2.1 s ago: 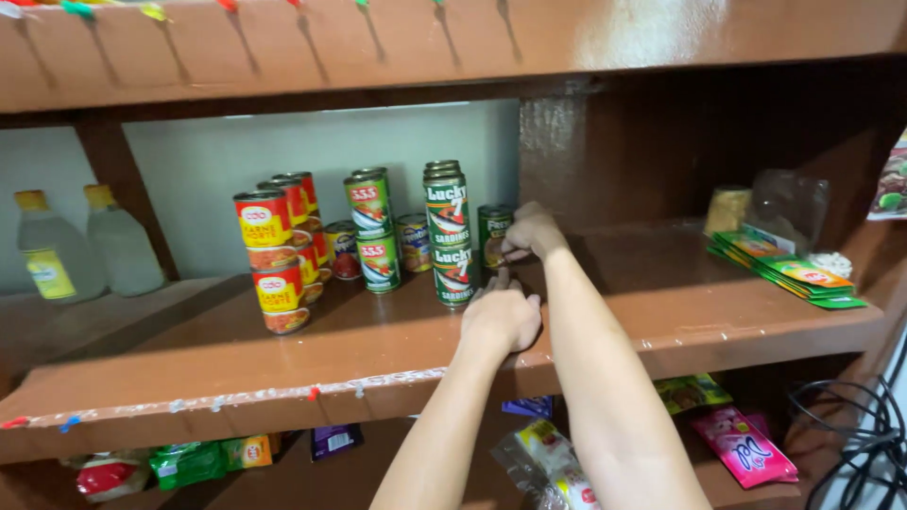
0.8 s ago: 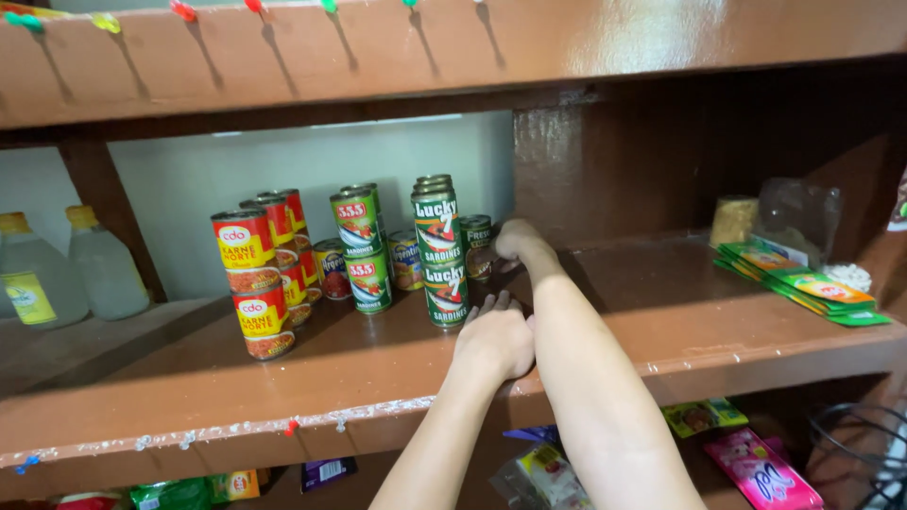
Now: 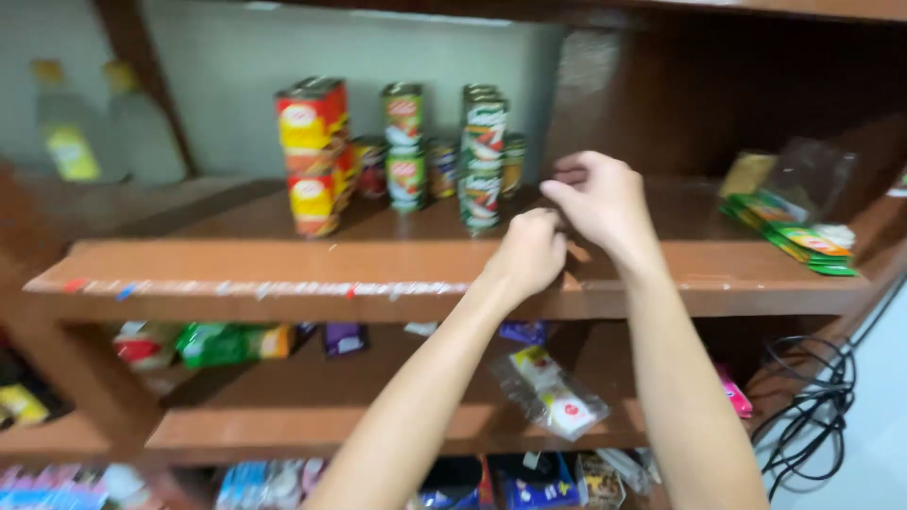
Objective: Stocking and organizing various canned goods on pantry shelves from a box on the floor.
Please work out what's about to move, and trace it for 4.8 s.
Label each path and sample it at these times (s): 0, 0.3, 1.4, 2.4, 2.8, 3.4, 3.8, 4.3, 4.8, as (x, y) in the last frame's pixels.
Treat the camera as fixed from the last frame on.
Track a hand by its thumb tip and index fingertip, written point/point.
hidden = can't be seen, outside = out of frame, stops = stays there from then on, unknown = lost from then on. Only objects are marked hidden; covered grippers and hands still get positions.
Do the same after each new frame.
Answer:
left hand: (550, 238)/(551, 229) outside/(400, 465) outside outside outside outside outside outside outside
right hand: (542, 188)/(555, 168) (468, 376)/(472, 359) outside outside outside outside outside outside outside

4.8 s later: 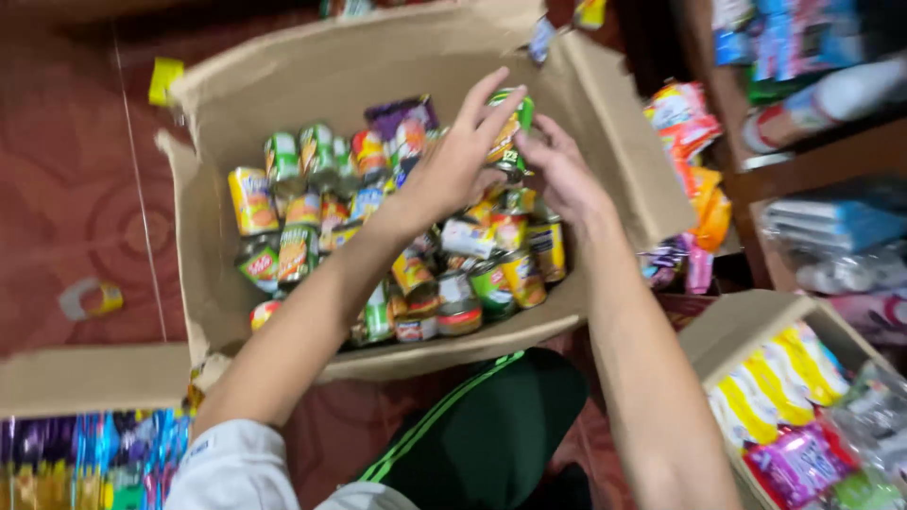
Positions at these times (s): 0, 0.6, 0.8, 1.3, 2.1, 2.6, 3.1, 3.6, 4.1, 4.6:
green Fresca tuna can: (507, 130) outside outside hidden hidden hidden hidden hidden hidden hidden
left hand: (503, 182)/(522, 87) outside outside unknown
right hand: (521, 130)/(516, 112) outside outside unknown

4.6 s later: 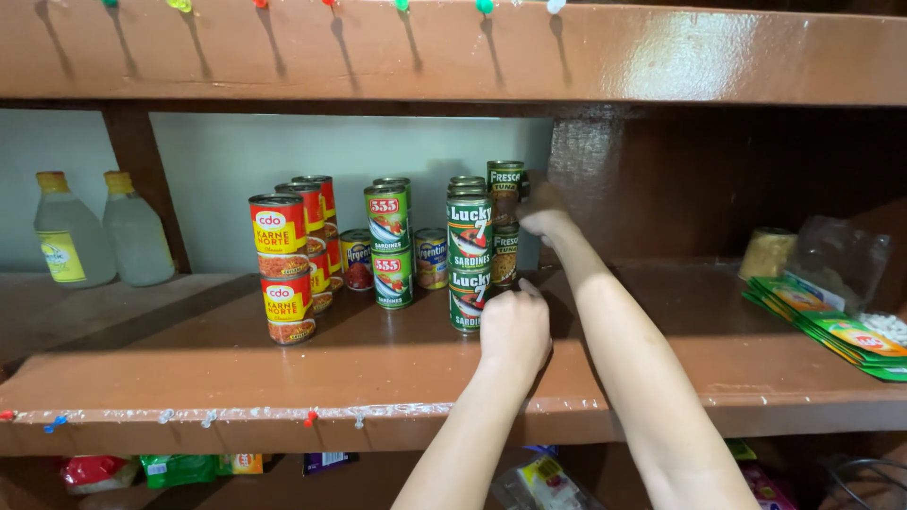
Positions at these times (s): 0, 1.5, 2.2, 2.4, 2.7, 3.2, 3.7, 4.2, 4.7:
left hand: (530, 318)/(521, 281) outside unknown
right hand: (503, 208)/(519, 182) outside outside outside outside outside outside outside outside

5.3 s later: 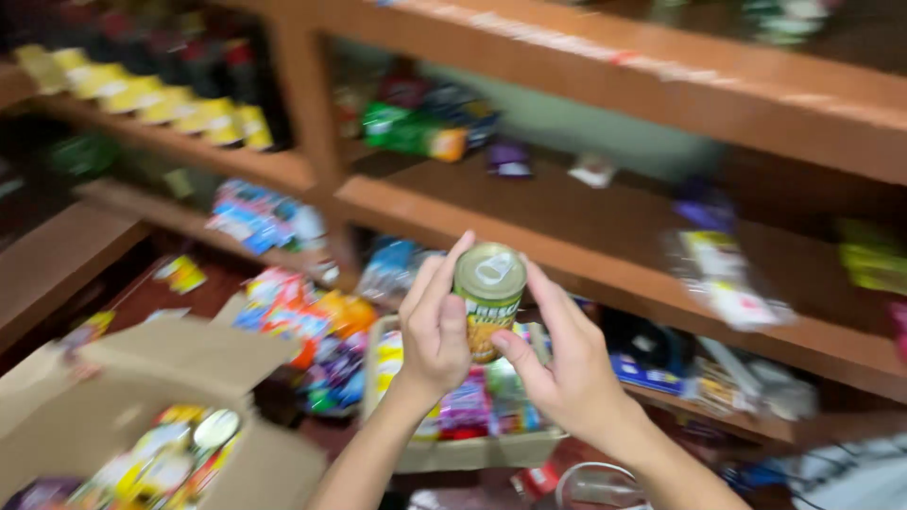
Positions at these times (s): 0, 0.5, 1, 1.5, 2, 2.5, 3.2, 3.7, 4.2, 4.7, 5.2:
green Fresca tuna can: (486, 302) outside (902, 20) (831, 12) (803, 11) (787, 4) outside outside outside hidden hidden
large cardboard box of cans: (149, 425) (149, 425) (149, 425) (149, 425) (149, 425) (149, 425) (149, 425) (149, 425) (149, 425) (149, 425) outside
left hand: (455, 294)/(464, 240) outside (855, 53)/(856, 27) (804, 96)/(807, 39) (792, 105)/(798, 40) (817, 88)/(792, 60) (838, 80)/(794, 63) (837, 77)/(802, 49) (875, 52)/(901, 28) (387, 292)/(397, 263) outside
right hand: (493, 339)/(523, 261) (894, 157)/outside (872, 50)/(899, 3) (816, 32)/(825, 26) (784, 46)/(800, 28) (770, 38)/(795, 15) (776, 30)/(796, 20) (787, 28)/(802, 27) outside (484, 232)/(483, 214) outside

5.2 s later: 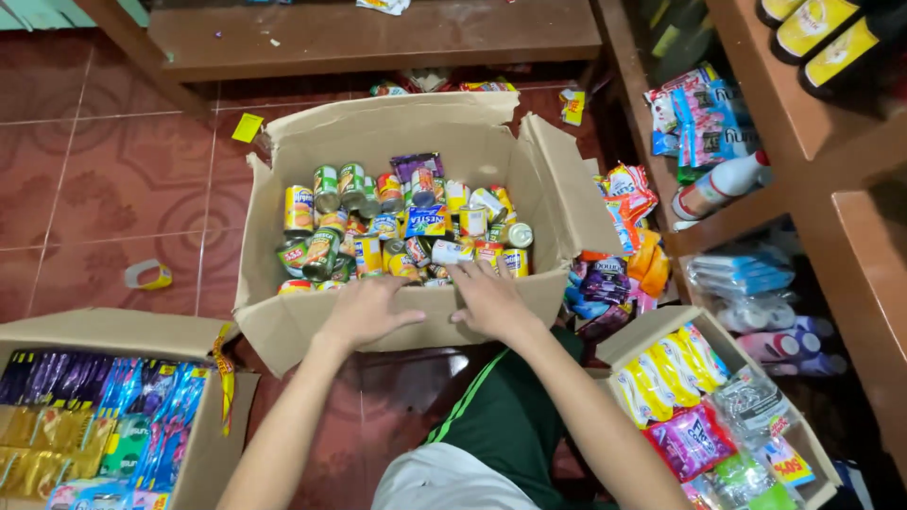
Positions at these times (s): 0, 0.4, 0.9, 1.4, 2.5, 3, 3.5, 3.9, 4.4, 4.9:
green Fresca tuna can: (327, 187) (327, 187) (327, 187) (327, 187) (302, 195) (332, 206) (496, 215) (876, 375) hidden hidden
large cardboard box of cans: (418, 227) (417, 223) (421, 238) (403, 239) stops
left hand: (423, 312)/(402, 283) (422, 340)/(396, 329) (453, 353)/(432, 343) (347, 235)/(322, 188) (338, 224)/(323, 198) (359, 226)/(332, 194) (508, 249)/(477, 185) (755, 375)/(776, 283) outside unknown
right hand: (456, 316)/(449, 266) (475, 331)/(463, 320) (472, 341)/(480, 328) (343, 276)/(351, 268) (356, 261)/(342, 228) (388, 249)/(390, 234) (517, 221)/(528, 191) (810, 353)/(822, 291) outside unknown

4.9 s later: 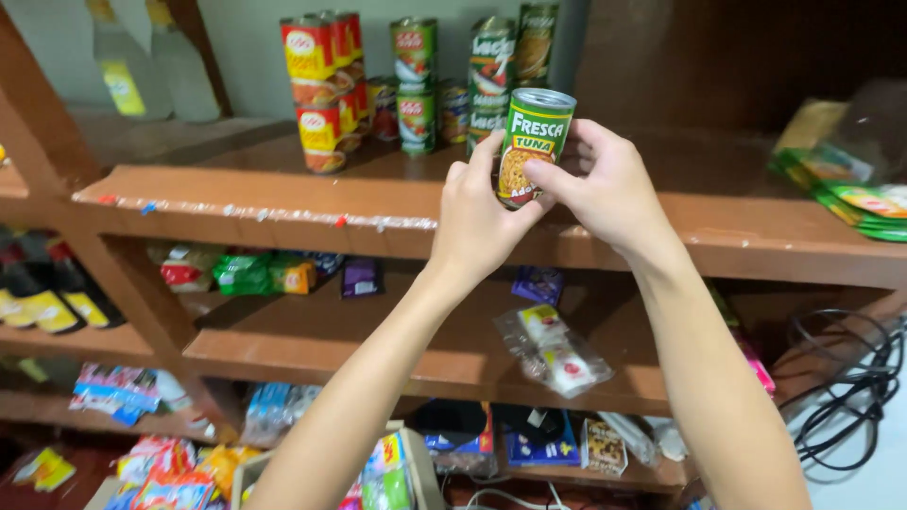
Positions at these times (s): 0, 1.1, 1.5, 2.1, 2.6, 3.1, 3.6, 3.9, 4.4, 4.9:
green Fresca tuna can: (533, 147) (509, 38) (515, 45) (512, 44) (513, 42) (512, 45) (512, 45) (512, 45) hidden hidden
left hand: (549, 200)/(500, 131) (555, 185)/(517, 138) (557, 188)/(521, 143) (555, 185)/(522, 145) (554, 185)/(517, 144) (554, 188)/(512, 144) (521, 167)/(525, 142) (331, 242)/(315, 190) outside outside
right hand: (529, 164)/(531, 132) (513, 43)/(514, 37) (521, 53)/(524, 51) (519, 58)/(522, 40) (507, 97)/(520, 78) (511, 99)/(519, 80) (523, 90)/(556, 74) (420, 178)/(441, 161) outside outside

